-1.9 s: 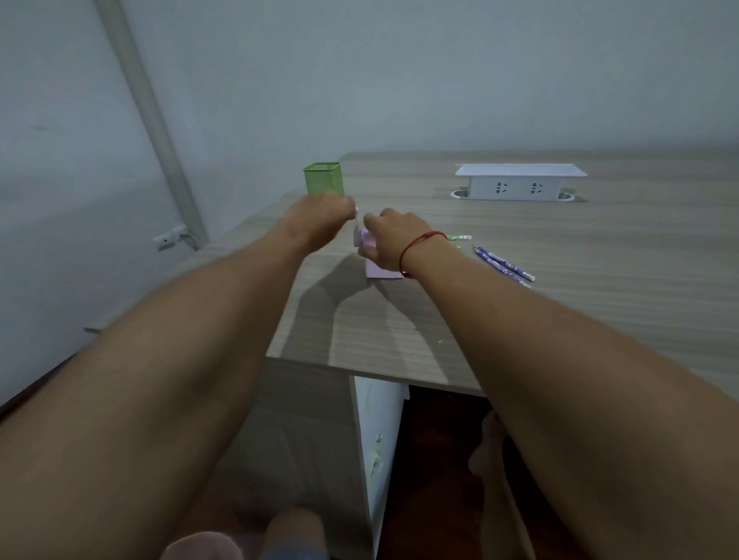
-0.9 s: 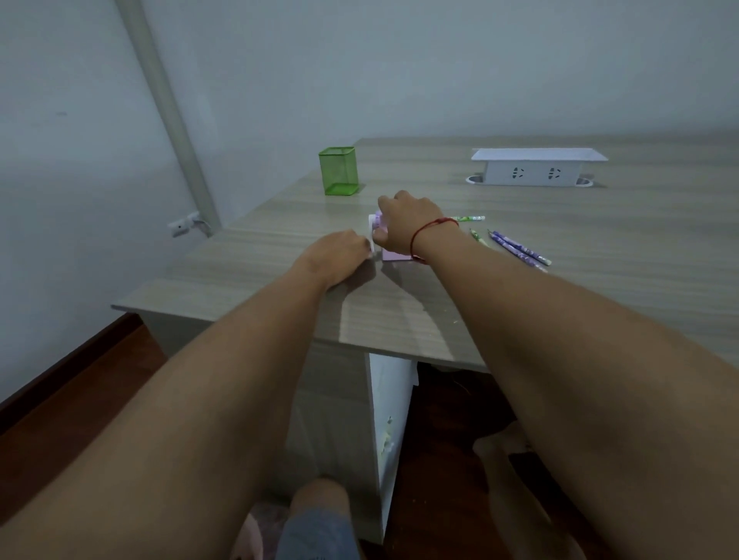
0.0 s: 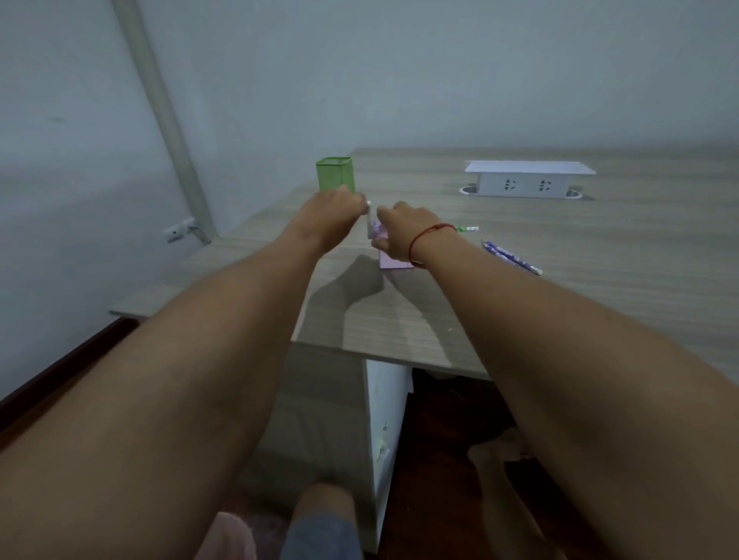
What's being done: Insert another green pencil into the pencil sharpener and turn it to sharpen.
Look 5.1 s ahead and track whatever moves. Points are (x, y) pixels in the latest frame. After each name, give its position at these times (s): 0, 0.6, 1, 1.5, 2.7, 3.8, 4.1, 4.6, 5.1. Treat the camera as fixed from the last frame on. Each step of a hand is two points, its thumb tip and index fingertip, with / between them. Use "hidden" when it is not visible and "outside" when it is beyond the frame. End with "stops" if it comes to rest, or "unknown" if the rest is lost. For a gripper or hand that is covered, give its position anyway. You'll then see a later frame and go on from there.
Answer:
left hand: (352, 202)/(357, 203) (358, 257)/(353, 264) (361, 243)/(359, 243) (357, 199)/(352, 205) (362, 253)/(357, 260) (354, 192)/(358, 197) (356, 202)/(355, 208) (358, 247)/(356, 251) (368, 253)/(358, 260)

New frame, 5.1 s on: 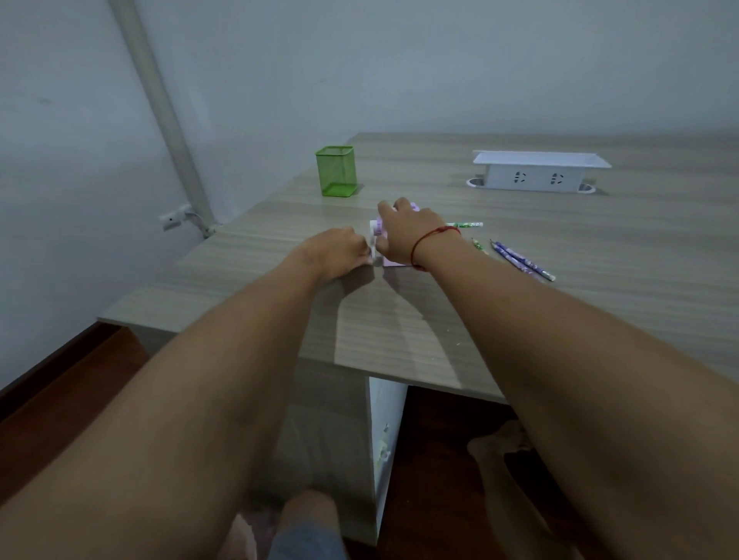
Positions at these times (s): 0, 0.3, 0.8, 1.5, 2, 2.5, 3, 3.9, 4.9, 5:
left hand: (371, 254)/(360, 261) (362, 225)/(355, 228) (368, 191)/(358, 196) (362, 236)/(362, 239) (366, 251)/(358, 258) (355, 214)/(359, 218) (355, 197)/(355, 200) (369, 246)/(361, 250) (368, 228)/(365, 232) (369, 227)/(360, 233)

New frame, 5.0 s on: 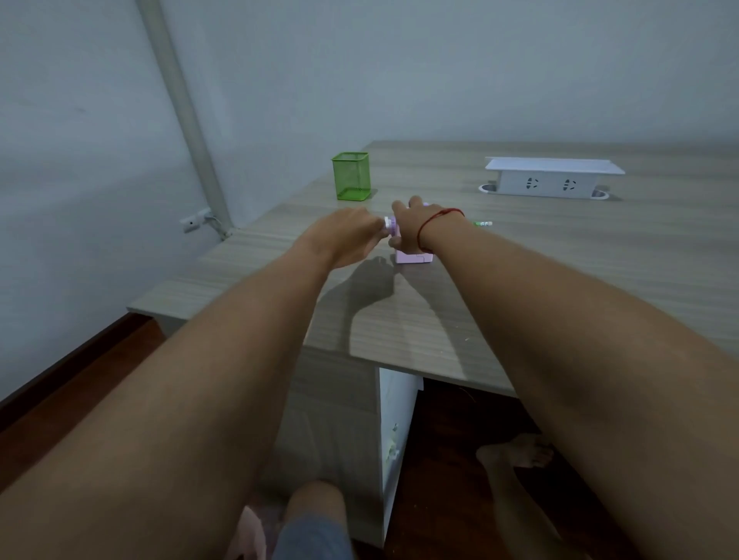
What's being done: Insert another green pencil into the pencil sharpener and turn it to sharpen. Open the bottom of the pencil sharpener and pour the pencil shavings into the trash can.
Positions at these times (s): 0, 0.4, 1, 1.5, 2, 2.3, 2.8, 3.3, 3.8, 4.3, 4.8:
pink shavings drawer: hidden hidden hidden hidden hidden hidden hidden hidden hidden (424, 261) (470, 241)
green patterned pencil: (480, 224) (480, 224) hidden hidden (433, 229) (492, 225) (488, 226) hidden hidden hidden hidden
left hand: (382, 226)/(374, 233) (384, 251)/(373, 258) (381, 241)/(376, 248) (374, 212)/(363, 222) (401, 206)/(404, 216) (395, 206)/(398, 219) (414, 212)/(420, 220) (414, 212)/(420, 220) (417, 202)/(418, 201) (419, 211)/(404, 233) (413, 211)/(406, 234)
right hand: (394, 236)/(402, 209) (393, 235)/(398, 212) (432, 203)/(432, 209) (437, 224)/(431, 225) (439, 223)/(437, 227) (511, 227)/(509, 233) (495, 236)/(497, 230) (498, 252)/(492, 248) (481, 241)/(478, 229) (415, 265)/(425, 252) (469, 258)/(482, 232)

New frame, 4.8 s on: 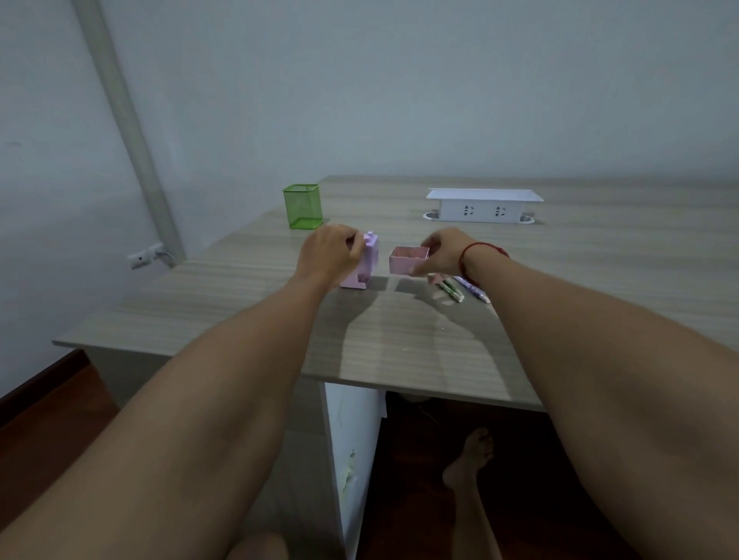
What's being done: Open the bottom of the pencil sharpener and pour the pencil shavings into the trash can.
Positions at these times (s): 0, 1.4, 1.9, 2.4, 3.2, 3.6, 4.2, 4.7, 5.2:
pink shavings drawer: (408, 260) (20, 535) outside outside outside outside outside outside outside
left hand: (354, 234)/(348, 255) (4, 539)/(1, 543) outside outside outside outside outside outside outside
right hand: (407, 275)/(419, 252) (32, 539)/(35, 531) outside outside outside outside outside outside outside

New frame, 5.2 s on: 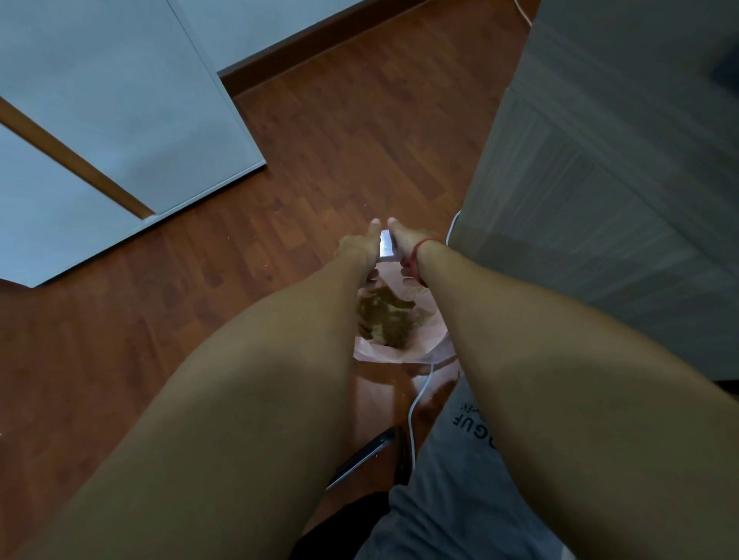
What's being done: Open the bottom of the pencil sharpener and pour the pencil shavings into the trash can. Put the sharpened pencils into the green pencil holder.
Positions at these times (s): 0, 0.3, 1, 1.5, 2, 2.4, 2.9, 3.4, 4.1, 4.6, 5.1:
pink shavings drawer: (387, 244) (387, 242) (387, 237) (389, 209) outside hidden hidden hidden outside outside outside
left hand: (376, 218)/(369, 246) (374, 216)/(366, 243) (374, 213)/(364, 241) (369, 193)/(366, 216) outside unknown
right hand: (382, 215)/(393, 245) (384, 214)/(392, 242) (382, 210)/(392, 241) (392, 199)/(386, 213) outside unknown

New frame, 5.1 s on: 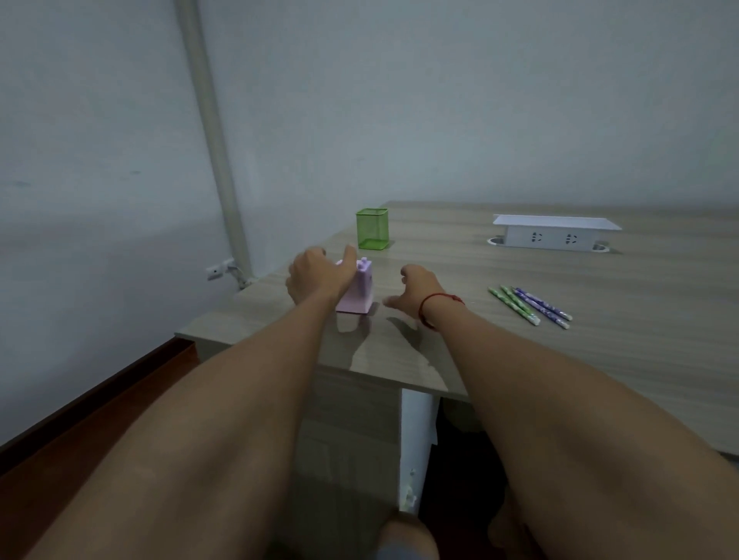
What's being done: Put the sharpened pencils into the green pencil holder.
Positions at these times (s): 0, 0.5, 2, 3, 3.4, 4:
green patterned pencil: (517, 301) (517, 301) (405, 187) (377, 212) (373, 219) (373, 219)
green patterned pencil: (513, 306) (513, 306) (370, 185) (363, 209) (364, 216) (364, 216)
left hand: (348, 243)/(323, 255) (486, 267)/(464, 271) (372, 177)/(368, 180) (363, 208)/(361, 209) (364, 198)/(353, 204) (460, 213)/(433, 213)
right hand: (380, 302)/(400, 279) (528, 287)/(538, 284) (396, 196)/(406, 200) (375, 210)/(378, 213) (382, 199)/(389, 200) (485, 222)/(496, 217)

